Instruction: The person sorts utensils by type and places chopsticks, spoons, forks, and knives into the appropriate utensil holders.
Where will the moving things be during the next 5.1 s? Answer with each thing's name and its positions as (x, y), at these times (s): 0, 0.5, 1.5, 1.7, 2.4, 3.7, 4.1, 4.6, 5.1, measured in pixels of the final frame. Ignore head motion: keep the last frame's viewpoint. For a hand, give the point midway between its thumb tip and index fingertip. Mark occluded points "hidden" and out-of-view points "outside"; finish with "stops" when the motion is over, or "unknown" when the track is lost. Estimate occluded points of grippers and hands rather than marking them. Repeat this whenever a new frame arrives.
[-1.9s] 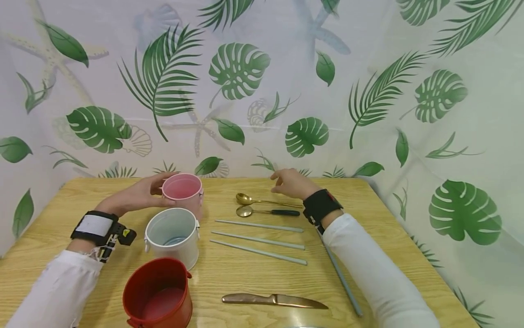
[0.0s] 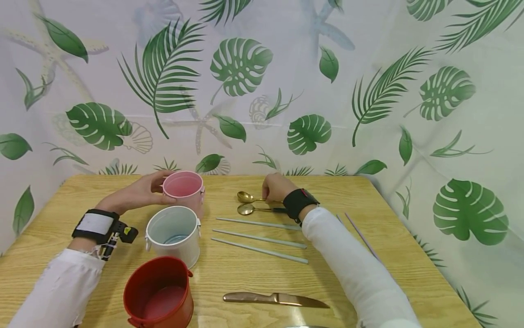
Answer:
all-gold spoon: (261, 200) (258, 193) (234, 161) (227, 154) (210, 142) (195, 165) (193, 171) (192, 175) (190, 177)
right hand: (274, 198) (271, 191) (251, 165) (243, 159) (224, 148) (208, 172) (207, 176) (207, 182) (206, 184)

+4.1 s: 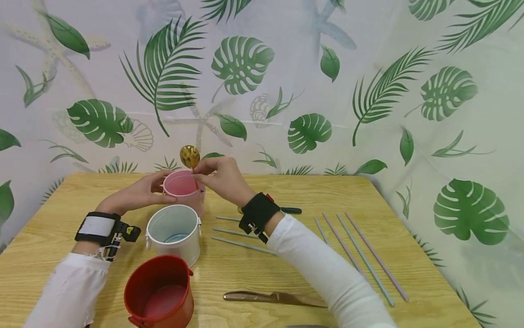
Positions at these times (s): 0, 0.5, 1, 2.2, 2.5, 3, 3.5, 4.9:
all-gold spoon: (193, 169) (192, 173) (190, 175) (163, 191) (162, 191) (162, 185) stops
right hand: (208, 174) (208, 180) (207, 182) (186, 192) (187, 192) (194, 184) (215, 175) (275, 195)

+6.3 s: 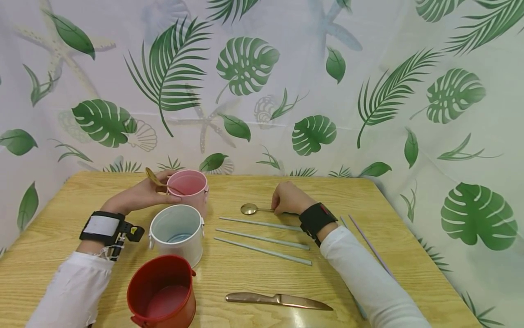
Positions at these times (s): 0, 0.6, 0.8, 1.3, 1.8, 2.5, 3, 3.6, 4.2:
gold spoon with dark green handle: (272, 210) (271, 208) (269, 205) (256, 190) (231, 173) (207, 164) (196, 163) (189, 163) (187, 169)
right hand: (281, 208) (280, 206) (279, 204) (266, 191) (245, 176) (223, 169) (211, 167) (203, 166) (203, 173)

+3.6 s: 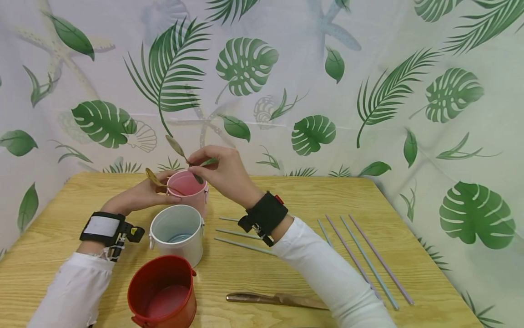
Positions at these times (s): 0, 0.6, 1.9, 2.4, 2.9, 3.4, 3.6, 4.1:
gold spoon with dark green handle: (189, 164) (187, 170) (174, 180) (176, 179) (173, 183) (172, 185) (169, 187) (168, 188)
right hand: (203, 167) (203, 174) (193, 188) (191, 190) (188, 190) (189, 190) (188, 190) (192, 190)

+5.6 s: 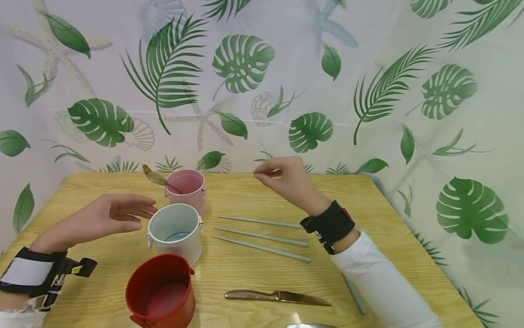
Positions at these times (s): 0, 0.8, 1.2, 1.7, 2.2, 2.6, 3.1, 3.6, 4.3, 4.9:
pale green chopstick: (261, 221) (261, 221) (261, 221) (261, 221) (261, 221) (260, 220) (259, 220) (259, 218) (258, 201) (257, 188)
left hand: (168, 210) (185, 220) stops
right hand: (264, 176) (277, 180) (273, 186) (265, 202) (264, 213) (266, 217) (267, 217) (269, 212) (267, 199) (266, 188)

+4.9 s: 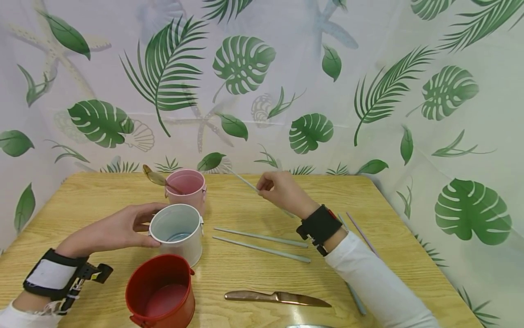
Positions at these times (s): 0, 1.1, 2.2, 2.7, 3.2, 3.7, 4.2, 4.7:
pale green chopstick: (258, 190) (237, 167) (208, 168) (192, 186) (182, 200) (175, 217) (171, 223) (153, 226)
right hand: (266, 190) (249, 171) (219, 178) (207, 195) (202, 208) (195, 219) (193, 229) (179, 231)

